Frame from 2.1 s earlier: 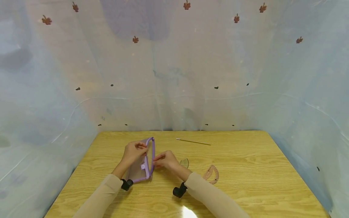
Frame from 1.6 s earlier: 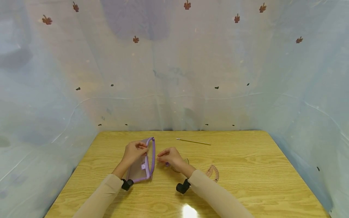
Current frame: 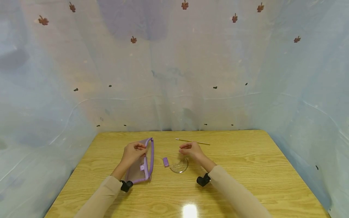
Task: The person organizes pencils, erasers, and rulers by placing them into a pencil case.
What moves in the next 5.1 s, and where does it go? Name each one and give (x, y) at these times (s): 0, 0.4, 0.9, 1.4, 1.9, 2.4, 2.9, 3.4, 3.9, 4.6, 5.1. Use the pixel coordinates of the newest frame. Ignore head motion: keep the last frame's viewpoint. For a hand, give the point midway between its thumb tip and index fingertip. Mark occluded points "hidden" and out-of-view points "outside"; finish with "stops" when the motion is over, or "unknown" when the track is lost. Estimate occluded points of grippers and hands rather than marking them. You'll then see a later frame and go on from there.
right hand: (178, 150) (182, 149) (187, 148) (192, 146) (197, 144) (199, 143) (203, 142) (205, 143) stops

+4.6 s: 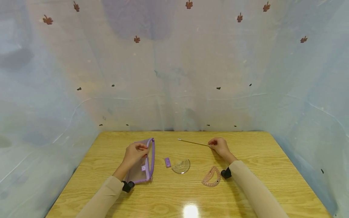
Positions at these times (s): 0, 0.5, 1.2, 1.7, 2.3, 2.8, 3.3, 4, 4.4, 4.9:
yellow pencil: (195, 142) (194, 142) (193, 143) (191, 144) (188, 144) (183, 145) (180, 146) (171, 147) (168, 147) (165, 147)
right hand: (206, 145) (206, 146) (206, 146) (204, 146) (201, 146) (196, 147) (193, 147) (185, 148) (181, 148) (177, 149)

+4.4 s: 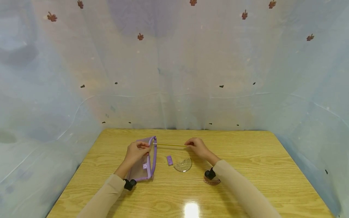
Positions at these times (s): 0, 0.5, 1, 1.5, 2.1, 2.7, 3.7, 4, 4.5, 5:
yellow pencil: (171, 145) (167, 146) (162, 146) (158, 145) (155, 146) (154, 145) (153, 148) (152, 149) (152, 151) (150, 154)
right hand: (184, 146) (180, 147) (174, 147) (170, 146) (166, 147) (165, 147) (161, 153) (160, 154) (155, 156) (151, 158)

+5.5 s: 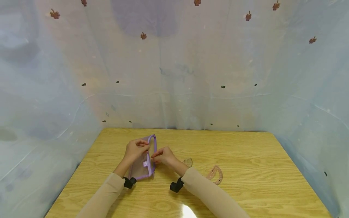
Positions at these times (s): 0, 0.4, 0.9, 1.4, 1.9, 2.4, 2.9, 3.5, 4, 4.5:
right hand: (149, 159) (151, 158) (157, 155) (161, 155) (164, 155) (167, 158) (167, 160) (167, 162) (167, 162) (165, 159)

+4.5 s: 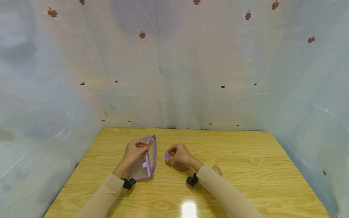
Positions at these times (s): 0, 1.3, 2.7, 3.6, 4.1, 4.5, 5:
purple eraser: (167, 156) (156, 155) (150, 157) stops
right hand: (164, 158) (153, 156) (150, 154) (159, 153) (161, 153) (166, 154) (171, 155)

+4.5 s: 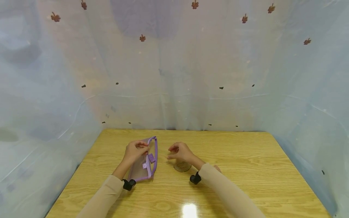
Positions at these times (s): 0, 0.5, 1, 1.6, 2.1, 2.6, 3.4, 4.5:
right hand: (166, 155) (171, 156) (177, 158) (181, 162) (182, 164) (183, 166) stops

